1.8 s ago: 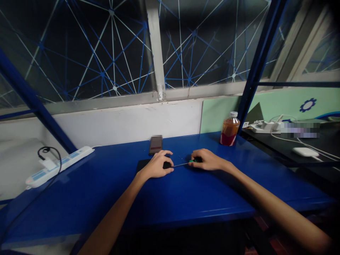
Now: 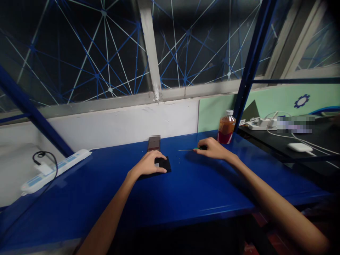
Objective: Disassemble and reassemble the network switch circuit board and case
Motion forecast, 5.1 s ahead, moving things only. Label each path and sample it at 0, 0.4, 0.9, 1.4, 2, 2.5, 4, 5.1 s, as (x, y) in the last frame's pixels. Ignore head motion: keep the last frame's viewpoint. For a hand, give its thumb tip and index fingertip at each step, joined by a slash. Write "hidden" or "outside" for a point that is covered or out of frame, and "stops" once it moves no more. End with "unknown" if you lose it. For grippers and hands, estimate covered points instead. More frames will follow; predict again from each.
green circuit board on black base plate: (158, 166) (166, 163) (167, 162) (165, 163) (163, 165) (160, 167) (166, 162) (167, 162)
black metal switch case shell: (159, 169) (167, 165) (168, 165) (167, 166) (164, 169) (160, 172) (168, 167) (166, 158)
left hand: (167, 171)/(168, 159) (176, 169)/(176, 158) (177, 168)/(176, 157) (173, 171)/(172, 152) (170, 173)/(171, 153) (158, 157)/(161, 151) (168, 172)/(166, 158) (169, 171)/(164, 162)
right hand: (195, 150)/(200, 153) (195, 149)/(200, 151) (195, 150)/(201, 153) (195, 154)/(202, 156) (194, 158)/(199, 156) (194, 155)/(196, 152) (195, 152)/(198, 151) (172, 170)/(174, 158)

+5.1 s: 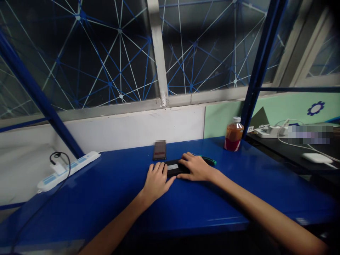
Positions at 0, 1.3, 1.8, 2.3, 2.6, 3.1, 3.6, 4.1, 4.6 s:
green circuit board on black base plate: (173, 168) (173, 169) (173, 169) (172, 170) (173, 172) (173, 176) (173, 178) (174, 178) (173, 174)
left hand: (176, 177)/(170, 167) (174, 175)/(170, 167) (175, 177)/(170, 164) (177, 179)/(169, 165) (177, 183)/(169, 167) (177, 190)/(169, 170) (173, 198)/(169, 172) (172, 191)/(169, 171) (173, 188)/(168, 169)
right hand: (179, 176)/(180, 164) (180, 177)/(180, 164) (179, 179)/(181, 163) (182, 180)/(182, 163) (182, 184)/(183, 165) (184, 188)/(184, 168) (186, 190)/(185, 170) (186, 187)/(184, 169) (184, 184)/(180, 165)

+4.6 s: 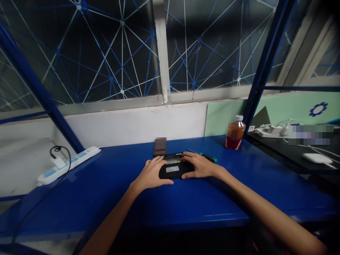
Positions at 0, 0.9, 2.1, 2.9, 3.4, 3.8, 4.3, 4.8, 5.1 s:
green and black screwdriver: (205, 156) (205, 156) (205, 156) (205, 156) (205, 156) (202, 154) (200, 145) (192, 134) (173, 142)
green circuit board on black base plate: (173, 171) (173, 173) (173, 167) (176, 177) (174, 174) stops
left hand: (173, 184)/(169, 165) (168, 189)/(167, 169) (159, 163)/(160, 160) (162, 169)/(163, 170) (162, 166)/(162, 168) (162, 165)/(162, 167) (160, 165)/(163, 166) (161, 164)/(164, 166) (176, 160)/(179, 159)
right hand: (184, 180)/(180, 161) (187, 182)/(183, 166) (184, 159)/(182, 155) (185, 166)/(186, 165) (193, 151)/(194, 152) (202, 159)/(204, 152) (201, 147)/(203, 145) (194, 129)/(196, 132) (180, 139)/(186, 141)

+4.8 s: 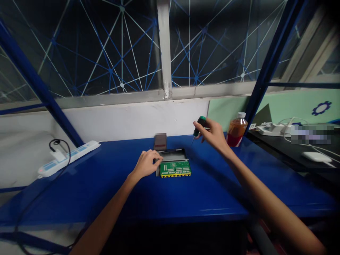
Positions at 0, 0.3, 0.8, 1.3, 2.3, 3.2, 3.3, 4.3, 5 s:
green and black screwdriver: (199, 128) (181, 135) (188, 141) (187, 141) (195, 141) (200, 140) (200, 140) (197, 141) (194, 141)
left hand: (161, 160)/(164, 162) (176, 157)/(180, 155) (185, 157)/(186, 158) (185, 156)/(185, 158) (184, 158)/(188, 160) (186, 159)/(187, 160) (186, 159)/(187, 160) (185, 158)/(189, 158) (186, 157)/(187, 157)
right hand: (196, 125)/(198, 129) (182, 135)/(188, 138) (182, 142)/(189, 143) (181, 143)/(189, 144) (181, 148)/(189, 148) (181, 146)/(184, 140) (181, 147)/(183, 140) (181, 145)/(181, 139) (181, 148)/(181, 139)

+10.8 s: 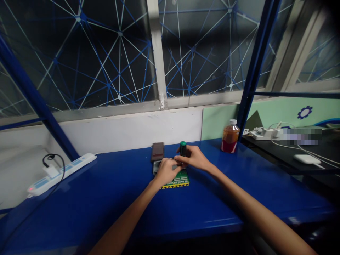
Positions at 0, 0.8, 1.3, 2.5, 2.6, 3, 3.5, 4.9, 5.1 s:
green and black screwdriver: (183, 152) (182, 152) (184, 148) (197, 136) (190, 137) (176, 152) (173, 155) (172, 158) (173, 159)
left hand: (183, 166)/(184, 166) (182, 168)/(186, 166) (185, 169)/(186, 165) (184, 165)/(187, 162) (176, 166)/(179, 163) (172, 174)/(174, 171) (174, 177)/(176, 176) (174, 178)/(175, 177) (175, 178)/(176, 179)
right hand: (176, 157)/(178, 155) (176, 157)/(177, 156) (179, 150)/(179, 151) (191, 136)/(202, 144) (183, 138)/(192, 146) (169, 155)/(178, 160) (167, 160)/(178, 164) (165, 164)/(174, 163) (167, 159)/(174, 157)

